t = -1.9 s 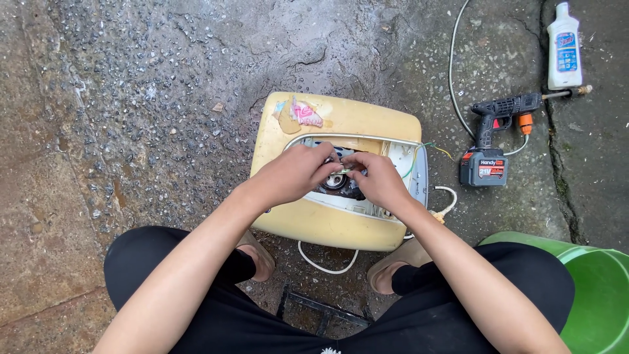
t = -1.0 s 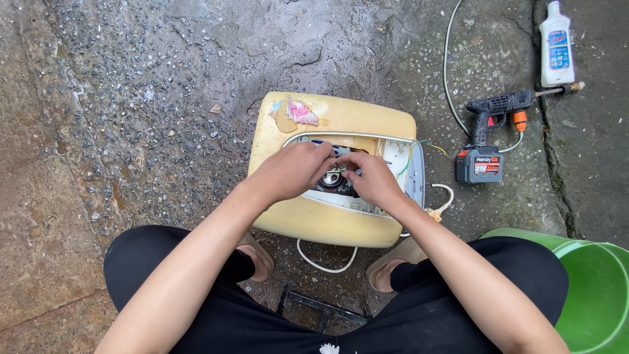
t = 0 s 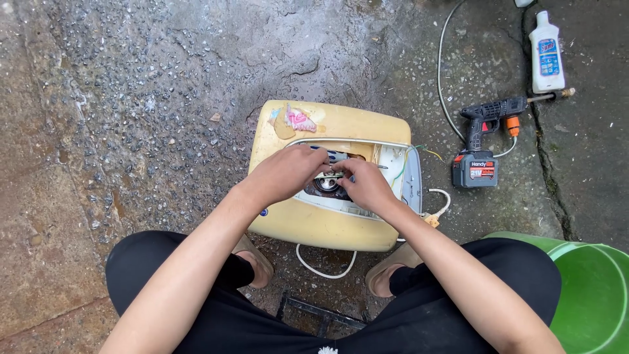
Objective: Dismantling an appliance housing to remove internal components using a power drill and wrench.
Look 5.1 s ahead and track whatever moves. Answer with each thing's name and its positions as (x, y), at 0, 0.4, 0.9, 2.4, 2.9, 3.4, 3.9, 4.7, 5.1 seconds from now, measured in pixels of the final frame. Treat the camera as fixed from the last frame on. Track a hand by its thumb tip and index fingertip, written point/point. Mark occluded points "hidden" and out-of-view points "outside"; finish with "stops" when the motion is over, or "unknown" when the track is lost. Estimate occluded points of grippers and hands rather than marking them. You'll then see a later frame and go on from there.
gray and blue screwdriver: (338, 156) (338, 153) (339, 150) (326, 154) (322, 152) (330, 160) stops
left hand: (322, 167)/(318, 169) (323, 160)/(315, 164) (324, 162)/(322, 157) (307, 153)/(299, 156) (306, 159)/(299, 159) (300, 157)/(298, 156) (291, 146)/(290, 141) (293, 149)/(290, 146) (294, 157)/(291, 156)
right hand: (343, 182)/(336, 171) (340, 183)/(336, 161) (340, 184)/(335, 161) (331, 168)/(333, 161) (335, 167)/(330, 162) (335, 171)/(335, 173) (325, 177)/(327, 175) stops

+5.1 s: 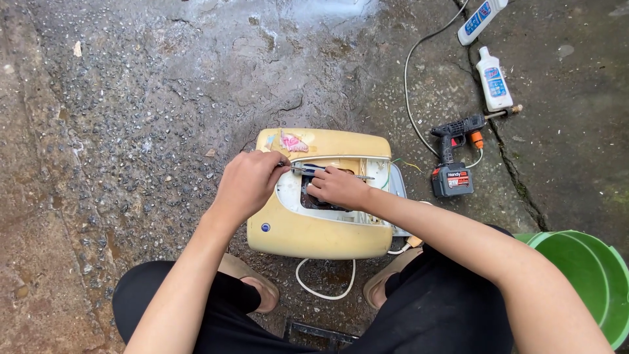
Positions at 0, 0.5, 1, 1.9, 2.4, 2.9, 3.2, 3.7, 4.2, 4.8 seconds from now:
black cordless pressure washer gun: (449, 147) (449, 147) (449, 147) (449, 147) (449, 147) (447, 151) (447, 153) (439, 90) (213, 51) (136, 179)
silver combination wrench: hidden (338, 183) (379, 166) (375, 182) (439, 188) (473, 223) (477, 220) (460, 193) (450, 208) (484, 236)
left hand: (283, 168)/(280, 167) (284, 172)/(281, 170) (324, 183)/(332, 168) (310, 186)/(316, 180) (410, 163)/(406, 160) (455, 166)/(433, 164) (446, 172)/(444, 164) (428, 109)/(429, 93) (216, 65)/(216, 61) (134, 170)/(115, 166)
right hand: (315, 191)/(317, 188) (333, 190)/(326, 178) (395, 145)/(373, 154) (392, 159)/(370, 171) (464, 166)/(442, 178) (503, 206)/(482, 212) (504, 205)/(485, 210) (489, 174)/(471, 182) (474, 183)/(459, 194) (504, 204)/(495, 217)

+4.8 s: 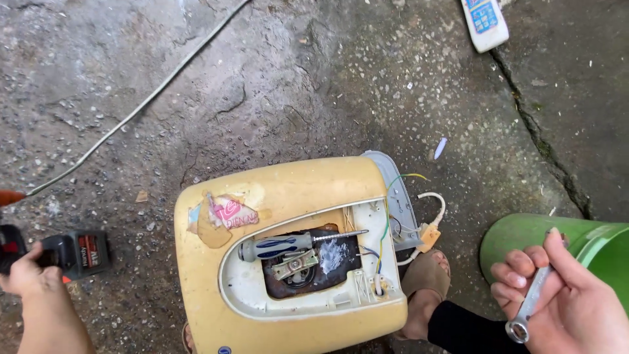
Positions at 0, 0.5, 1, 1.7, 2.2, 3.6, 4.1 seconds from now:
yellow water heater housing: (290, 261) (290, 261) (290, 261) (290, 261) (273, 256) (311, 256) (311, 256)
black cordless pressure washer gun: (39, 256) (56, 255) (49, 261) (30, 292) stops
silver combination wrench: (536, 288) (500, 290) (507, 307) (428, 311) (407, 329) (360, 310) (448, 275)
left hand: (33, 242)/(0, 246) (42, 234)/(49, 231) (24, 245)/(36, 247) (112, 254)/(131, 249) (156, 251)/(183, 256) (246, 241)/(238, 191) (320, 263)/(340, 247)
right hand: (558, 231)/(551, 261) (527, 236)/(514, 265) (532, 251)/(521, 280) (448, 256)/(432, 295) (407, 277)/(404, 321) (386, 243)/(354, 301) (481, 223)/(458, 249)

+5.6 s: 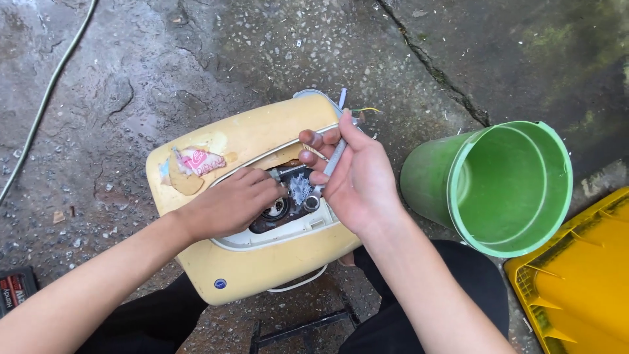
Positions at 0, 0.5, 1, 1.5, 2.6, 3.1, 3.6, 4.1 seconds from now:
silver combination wrench: (335, 158) (331, 162) (328, 164) (327, 164) (327, 165) (325, 165) (324, 164) (337, 158)
left hand: (267, 210)/(280, 193) (266, 207)/(286, 190) (268, 208)/(290, 190) (270, 207)/(283, 192) (256, 209)/(291, 188) (256, 206)/(286, 192) (265, 205)/(287, 189) (273, 194)/(272, 193)
right hand: (351, 114)/(336, 139) (348, 116)/(334, 140) (343, 120)/(328, 144) (343, 121)/(330, 145) (342, 123)/(328, 147) (339, 123)/(327, 146) (339, 124)/(326, 146) (356, 114)/(338, 137)

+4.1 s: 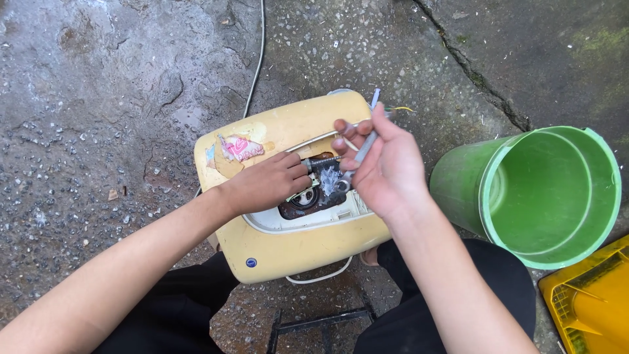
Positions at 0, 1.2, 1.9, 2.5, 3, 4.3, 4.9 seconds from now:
silver combination wrench: (365, 148) (369, 191) (386, 187) (401, 178) (401, 179) (400, 174) (364, 193)
gray and blue screwdriver: (314, 163) (314, 163) (313, 161) (305, 214) (311, 214) (309, 215) (303, 228)
left hand: (300, 183)/(299, 181) (323, 204)/(329, 200) (305, 166)/(306, 158) (313, 204)/(310, 203) (321, 200)/(316, 200) (316, 202)/(313, 202) (303, 220)/(303, 217)
right hand: (385, 106)/(367, 127) (389, 150)/(364, 168) (407, 156)/(378, 165) (425, 144)/(401, 156) (425, 143)/(400, 156) (422, 136)/(395, 149) (348, 169)/(346, 181)

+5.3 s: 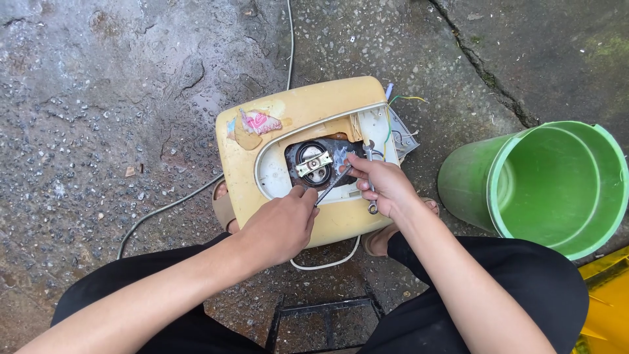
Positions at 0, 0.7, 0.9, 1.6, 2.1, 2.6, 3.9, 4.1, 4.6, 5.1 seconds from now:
silver combination wrench: (372, 177) (422, 118) (446, 101) (344, 151) (319, 169) (329, 152) (404, 140) (406, 141) (407, 125) (395, 156)
gray and blue screwdriver: (318, 201) (297, 163) (295, 149) (267, 119) (269, 122) (270, 125) (270, 190) (269, 188) (262, 181) (257, 152)
small metal clamp bracket: (313, 164) (313, 164) (313, 164) (313, 164) (306, 171) (306, 155) (391, 117) (392, 118) (398, 126) (388, 140)
left hand: (307, 206)/(308, 207) (290, 171)/(289, 170) (288, 159)/(286, 156) (263, 128)/(256, 128) (266, 129)/(259, 130) (265, 130)/(260, 130) (258, 199)/(259, 200) (255, 197)/(256, 198) (250, 189)/(251, 187) (247, 166)/(241, 161)
right hand: (352, 154)/(350, 164) (407, 122)/(411, 127) (430, 104)/(431, 114) (334, 153)/(337, 151) (318, 176)/(311, 163) (318, 163)/(318, 150) (389, 105)/(385, 118) (392, 104)/(388, 116) (401, 134)/(404, 133) (389, 144)/(387, 142)

